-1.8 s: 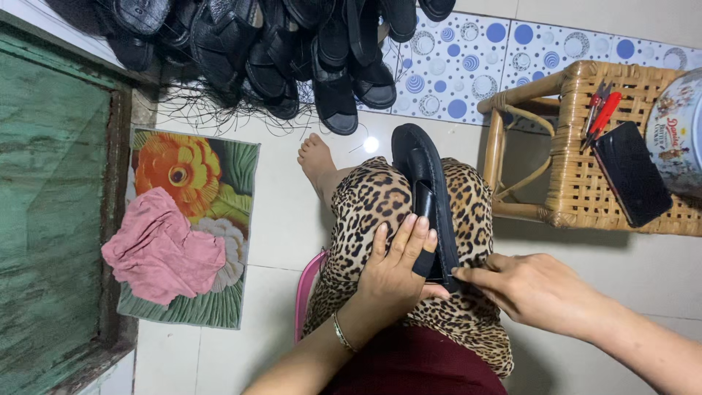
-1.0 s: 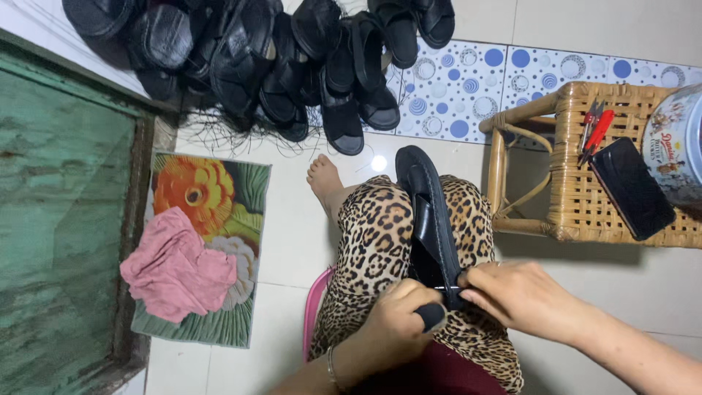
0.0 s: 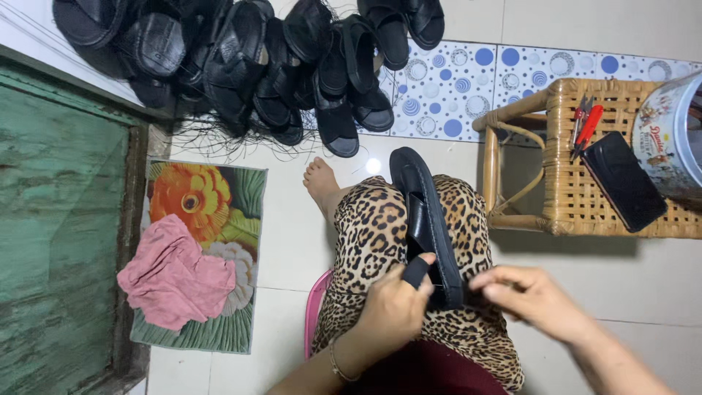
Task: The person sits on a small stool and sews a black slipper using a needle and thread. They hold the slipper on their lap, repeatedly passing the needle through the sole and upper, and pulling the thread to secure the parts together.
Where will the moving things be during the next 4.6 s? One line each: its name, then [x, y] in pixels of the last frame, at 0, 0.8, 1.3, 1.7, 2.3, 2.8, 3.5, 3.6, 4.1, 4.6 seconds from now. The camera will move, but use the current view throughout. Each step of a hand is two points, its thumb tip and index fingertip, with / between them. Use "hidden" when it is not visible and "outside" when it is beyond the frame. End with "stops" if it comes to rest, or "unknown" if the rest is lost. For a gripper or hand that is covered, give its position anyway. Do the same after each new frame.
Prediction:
wooden-handled sewing awl: [507, 290] [500, 289] [500, 295] [501, 300] hidden hidden [506, 303] [507, 303] [500, 239] [483, 281]
black sewing thread: [467, 292] [457, 286] [461, 290] [464, 295] [434, 304] [449, 302] [469, 299] [468, 297] [381, 277] hidden
left hand: [427, 285]/[432, 258] [421, 285]/[426, 270] [417, 284]/[424, 274] [421, 285]/[428, 276] [436, 310]/[441, 293] [409, 309]/[416, 312] [426, 294]/[424, 301] [403, 283]/[405, 293] [325, 236]/[327, 259] [442, 314]/[443, 296]
right hand: [485, 291]/[471, 289] [476, 283]/[473, 287] [475, 282]/[477, 307] [473, 300]/[472, 303] [441, 310]/[430, 290] [622, 217]/[628, 199] [482, 300]/[482, 306] [484, 300]/[485, 311] [479, 233]/[480, 264] [458, 284]/[445, 275]

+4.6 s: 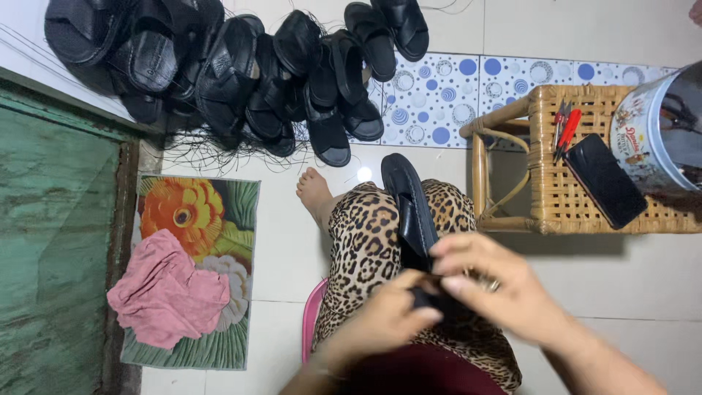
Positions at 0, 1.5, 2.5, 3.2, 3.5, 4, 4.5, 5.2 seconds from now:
black slipper: [415, 228] [414, 224] [418, 232] [419, 231] [417, 228] [399, 244] [398, 235] [394, 237]
wooden-handled sewing awl: [474, 279] [451, 277] [461, 287] [469, 288] [472, 289] [477, 290] [420, 302] [417, 297]
black sewing thread: hidden hidden [433, 291] [465, 271] hidden hidden hidden hidden
left hand: [437, 315]/[437, 298] [447, 300]/[416, 237] [431, 291]/[432, 266] [456, 298]/[423, 242] [439, 298]/[439, 277] [426, 335]/[378, 331] [394, 307]/[362, 319] [402, 309]/[375, 314]
right hand: [450, 283]/[438, 275] [458, 287]/[448, 276] [475, 302]/[450, 279] [484, 266]/[485, 286] [701, 293]/outside [484, 298]/[476, 261] [423, 309]/[403, 284] [419, 303]/[400, 283]

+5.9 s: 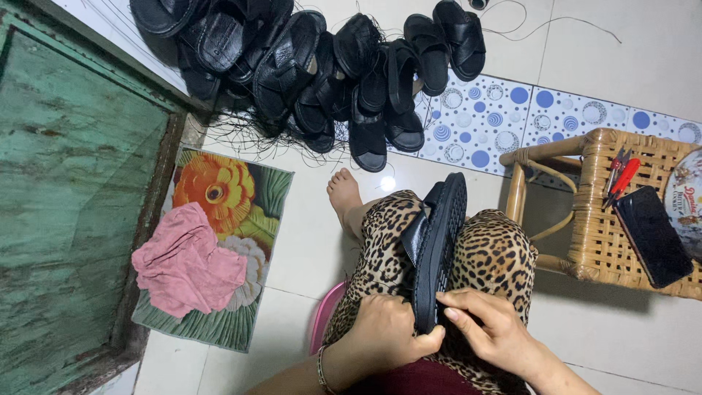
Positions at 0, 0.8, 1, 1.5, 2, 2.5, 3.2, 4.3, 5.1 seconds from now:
black slipper: [435, 250] [445, 258] [444, 259] [449, 260] [448, 263] [446, 257] [455, 262] [456, 251] [445, 254]
wooden-handled sewing awl: [452, 308] [471, 307] [471, 309] [465, 317] [474, 333] [503, 334] [528, 348] [490, 313] [630, 332]
left hand: [441, 328]/[407, 324] [414, 329]/[413, 332] [417, 333]/[430, 317] [437, 327]/[450, 299] [462, 349]/[433, 276] [456, 334]/[427, 263] [462, 334]/[447, 272] [482, 325]/[445, 277] [443, 261]/[424, 263]
right hand: [450, 314]/[441, 300] [468, 316]/[467, 287] [466, 319]/[464, 288] [467, 330]/[459, 296] [475, 348]/[452, 307] [496, 345]/[487, 298] [534, 329]/[531, 348] [494, 319]/[492, 293] [634, 285]/[626, 265]

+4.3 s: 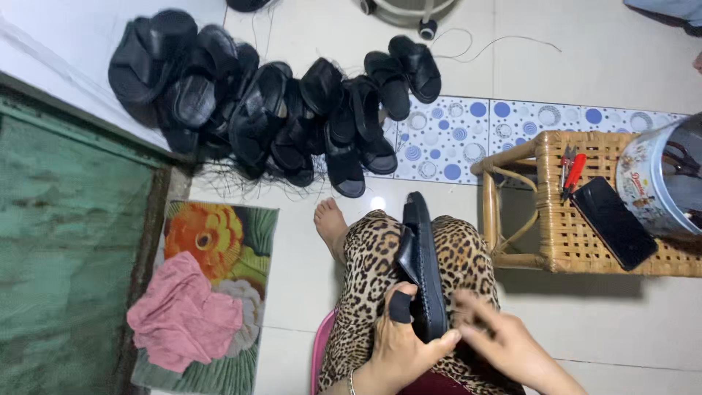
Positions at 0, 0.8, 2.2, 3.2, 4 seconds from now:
black slipper: [421, 266] [418, 270] [449, 260] [436, 274] [456, 276]
wooden-handled sewing awl: [466, 320] [597, 319] hidden [473, 294] [518, 294]
left hand: [455, 333]/[414, 291] [416, 277]/[401, 282] [455, 252]/[444, 235] [391, 295]/[390, 299] [465, 321]/[451, 244]
right hand: [471, 325]/[466, 301] [589, 273]/[583, 256] unknown

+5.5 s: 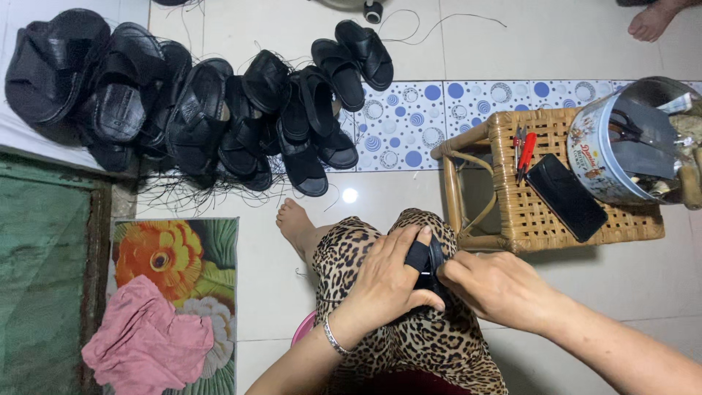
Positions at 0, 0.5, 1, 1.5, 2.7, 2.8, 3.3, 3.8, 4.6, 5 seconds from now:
black slipper: [428, 272] [423, 264] [422, 279] [419, 279] [420, 275] [420, 275] [420, 275] [420, 271] [411, 280] [420, 276]
wooden-handled sewing awl: [448, 275] [454, 276] [506, 291] [490, 325] [478, 296] [476, 295] [482, 298] [467, 247] [462, 281] [463, 283]
black sewing thread: hidden [437, 283] [457, 284] [441, 301] [438, 286] [441, 288] [442, 300] [447, 268] [305, 264] [416, 278]
left hand: [445, 310]/[426, 230] [437, 314]/[437, 303] [422, 285]/[425, 264] [406, 280]/[415, 264] [428, 299]/[423, 293] [435, 296]/[416, 277] [429, 333]/[413, 326] [422, 282]/[400, 301] [264, 253]/[261, 251] [432, 299]/[416, 232]
right hand: [448, 287]/[455, 278] [452, 286]/[446, 264] [512, 304]/[473, 276] [462, 301]/[449, 306] [453, 297]/[444, 284] [452, 295]/[444, 291] [456, 296]/[446, 290] [467, 242]/[471, 270] [470, 300]/[443, 265] [474, 294]/[444, 270]

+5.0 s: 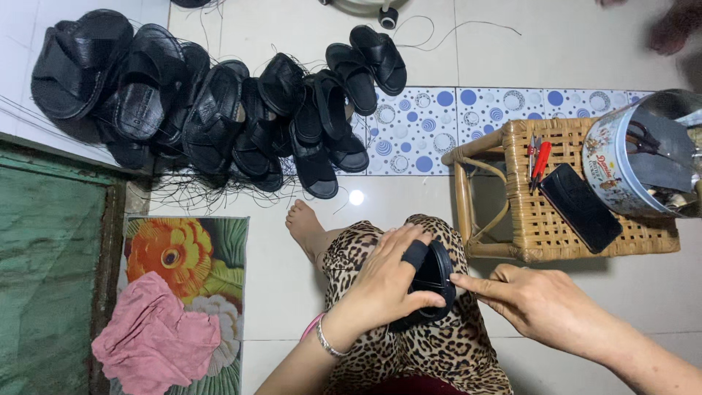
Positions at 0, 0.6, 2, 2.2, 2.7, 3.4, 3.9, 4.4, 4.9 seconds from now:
wooden-handled sewing awl: [474, 291] [464, 282] [474, 285] [545, 293] [528, 289] [456, 312] [476, 301] [494, 290] [488, 291]
black sewing thread: [428, 284] hidden [441, 293] [478, 286] [468, 286] [431, 303] [414, 302] [453, 287] [458, 292]
left hand: [444, 306]/[429, 238] [452, 302]/[435, 235] [435, 286]/[430, 292] [428, 273]/[429, 259] [414, 270]/[415, 254] [425, 298]/[435, 281] [383, 292]/[388, 285] [428, 290]/[416, 271] [445, 346]/[453, 320]
right hand: [485, 302]/[455, 277] [473, 292]/[460, 278] [491, 306]/[460, 273] [542, 301]/[508, 264] [496, 287]/[493, 298] [437, 304]/[430, 293] [593, 226]/[600, 200] [467, 286]/[471, 298] [469, 275]/[482, 296]

